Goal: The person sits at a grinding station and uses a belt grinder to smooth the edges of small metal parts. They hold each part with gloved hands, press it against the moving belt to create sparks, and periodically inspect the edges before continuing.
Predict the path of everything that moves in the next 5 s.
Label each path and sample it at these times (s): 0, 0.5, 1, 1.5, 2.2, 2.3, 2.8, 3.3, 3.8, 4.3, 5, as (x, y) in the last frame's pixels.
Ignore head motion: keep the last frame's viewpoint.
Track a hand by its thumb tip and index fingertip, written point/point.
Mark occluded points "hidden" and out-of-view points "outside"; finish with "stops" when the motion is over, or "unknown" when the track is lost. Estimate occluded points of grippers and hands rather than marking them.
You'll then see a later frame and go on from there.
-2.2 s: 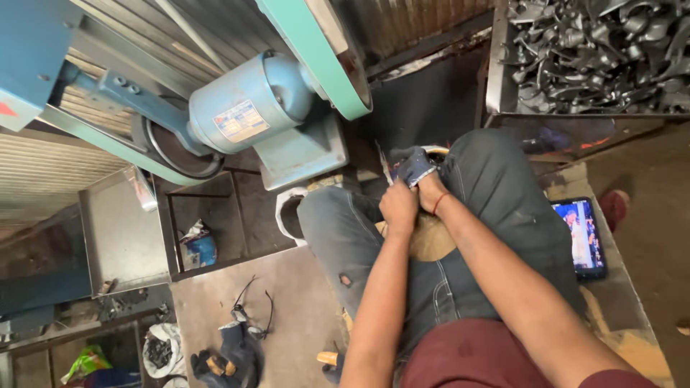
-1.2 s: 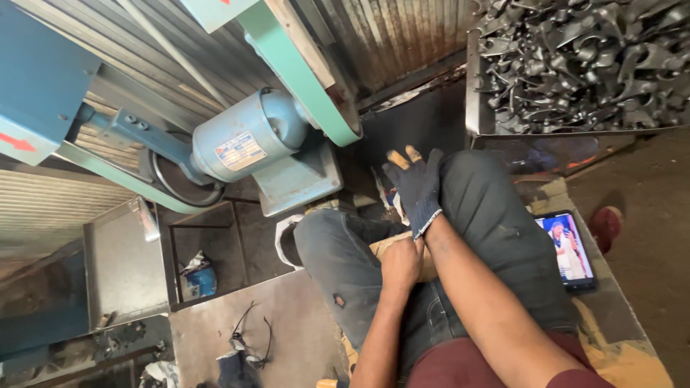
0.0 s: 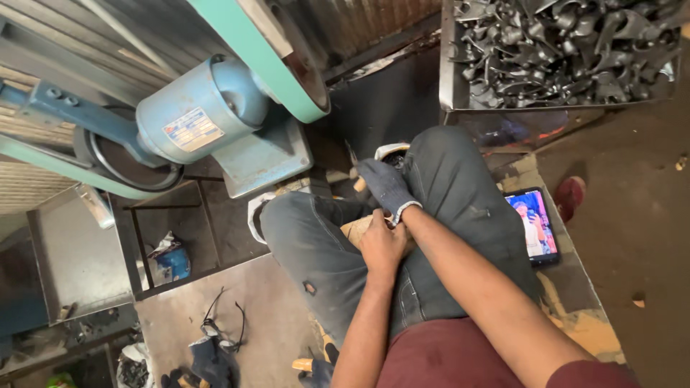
left hand: (398, 221)/(388, 221) (418, 233)/(408, 242) (350, 216)/(369, 216) (340, 218)/(356, 200) (337, 216)/(360, 197) (351, 218)/(370, 197) (427, 318)/(445, 286) (363, 234)/(361, 215) (348, 247)/(349, 238) (314, 312)/(317, 312) (339, 247)/(331, 240)
right hand: (359, 166)/(354, 172) (350, 194)/(347, 189) (390, 250)/(370, 247) (387, 245)/(371, 241) (394, 267)/(375, 232) (395, 268)/(378, 237) (429, 337)/(382, 307) (397, 248)/(382, 216) (397, 221)/(381, 207) (390, 213)/(375, 209) (379, 243)/(366, 214)

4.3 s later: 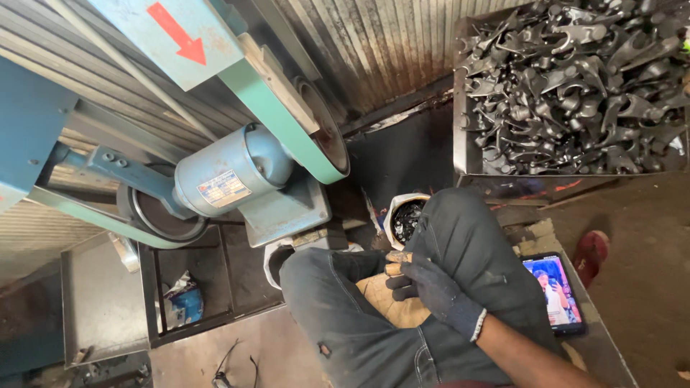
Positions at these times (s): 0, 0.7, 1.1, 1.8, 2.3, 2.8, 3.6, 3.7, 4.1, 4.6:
left hand: (326, 363)/(329, 362) (355, 299)/(347, 290) (388, 250)/(394, 245) (404, 263)/(393, 249) (411, 249)/(400, 257) (388, 232)/(398, 257) (367, 219)/(379, 204) (365, 220)/(377, 200) (375, 211)/(387, 202) (362, 217)/(379, 206)
right hand: (406, 266)/(391, 260) (395, 298)/(382, 267) (425, 293)/(421, 250) (420, 270)/(417, 255) (411, 234)/(412, 217) (414, 228)/(413, 205) (405, 243)/(407, 234) (403, 245)/(404, 232) (400, 252)/(398, 237) (403, 265)/(402, 251)

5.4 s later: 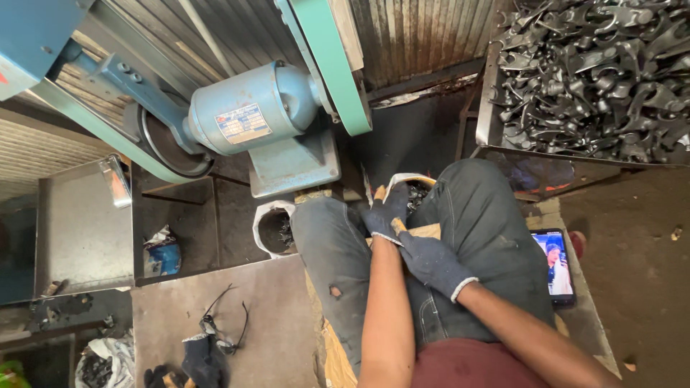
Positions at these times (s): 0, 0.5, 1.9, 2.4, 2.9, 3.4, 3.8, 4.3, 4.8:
forked metal part: hidden hidden hidden hidden hidden hidden (483, 120) (418, 207) (414, 225)
left hand: (376, 181)/(395, 176) (370, 182)/(384, 177) (423, 238)/(457, 243) (471, 263)/(452, 247) (434, 235)/(432, 212) (436, 226)/(439, 210) (433, 221)/(434, 205) (413, 217)/(414, 203) (403, 234)/(401, 208)
right hand: (404, 247)/(402, 232) (408, 260)/(401, 239) (456, 209)/(449, 192) (442, 208)/(428, 198) (494, 123)/(486, 110) (484, 116)/(484, 109) (481, 118)/(484, 106) (430, 194)/(423, 175) (428, 211)/(421, 190)

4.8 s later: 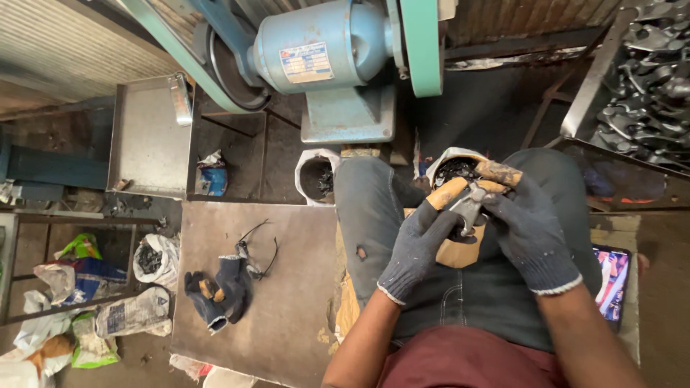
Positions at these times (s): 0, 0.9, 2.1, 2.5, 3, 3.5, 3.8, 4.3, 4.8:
forked metal part: (468, 208) (474, 222) (472, 248) (469, 253) (455, 258) (484, 227) (459, 226) (452, 266) (465, 267)
left hand: (453, 214)/(458, 187) (433, 237)/(438, 194) (448, 241)/(451, 224) (451, 244)/(456, 221) (444, 248)/(451, 216) (450, 236)/(459, 211) (436, 222)/(463, 208) (444, 234)/(482, 245) (468, 263)/(472, 243)
right hand: (489, 197)/(486, 172) (503, 234)/(519, 198) (543, 253)/(516, 242) (521, 260)/(509, 246) (496, 255)/(504, 226) (505, 242)/(511, 209) (470, 250)/(474, 226) (572, 186)/(583, 168) (600, 116)/(602, 111)

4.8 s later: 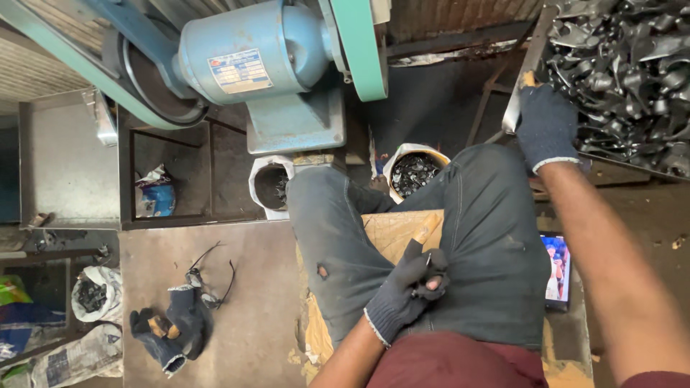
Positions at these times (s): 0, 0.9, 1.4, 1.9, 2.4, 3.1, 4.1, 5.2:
forked metal part: (425, 269) (430, 273) (425, 278) (419, 281) (413, 285) (410, 288) hidden (389, 270)
forked metal part: hidden (431, 241) (439, 243) (431, 247) (434, 242) (425, 240) (426, 233) (445, 236)
left hand: (427, 265)/(429, 243) (421, 250)/(417, 217) (426, 253)/(422, 220) (417, 250)/(416, 222) (415, 245)/(428, 227) (412, 244)/(433, 238) (418, 251)/(401, 256) (386, 237)/(397, 216)
right hand: (532, 106)/(533, 101) (461, 234)/(451, 183) (461, 252)/(471, 199) (456, 251)/(465, 208) (451, 228)/(457, 196) (443, 217)/(446, 193) (447, 217)/(434, 192) (463, 234)/(462, 197)

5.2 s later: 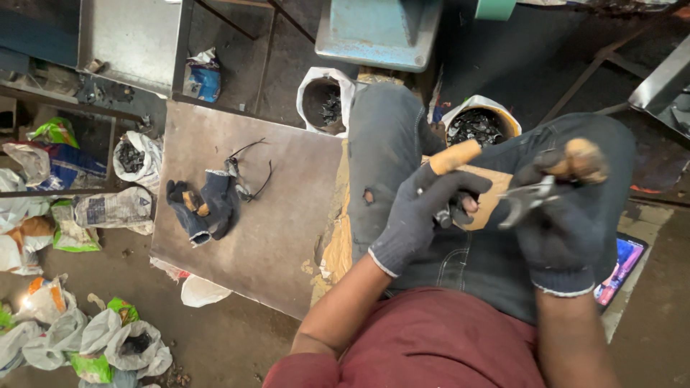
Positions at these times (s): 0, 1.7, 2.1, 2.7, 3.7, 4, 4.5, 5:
forked metal part: (525, 199) hidden hidden (476, 48) (482, 47) (481, 43) (482, 34) (504, 32)

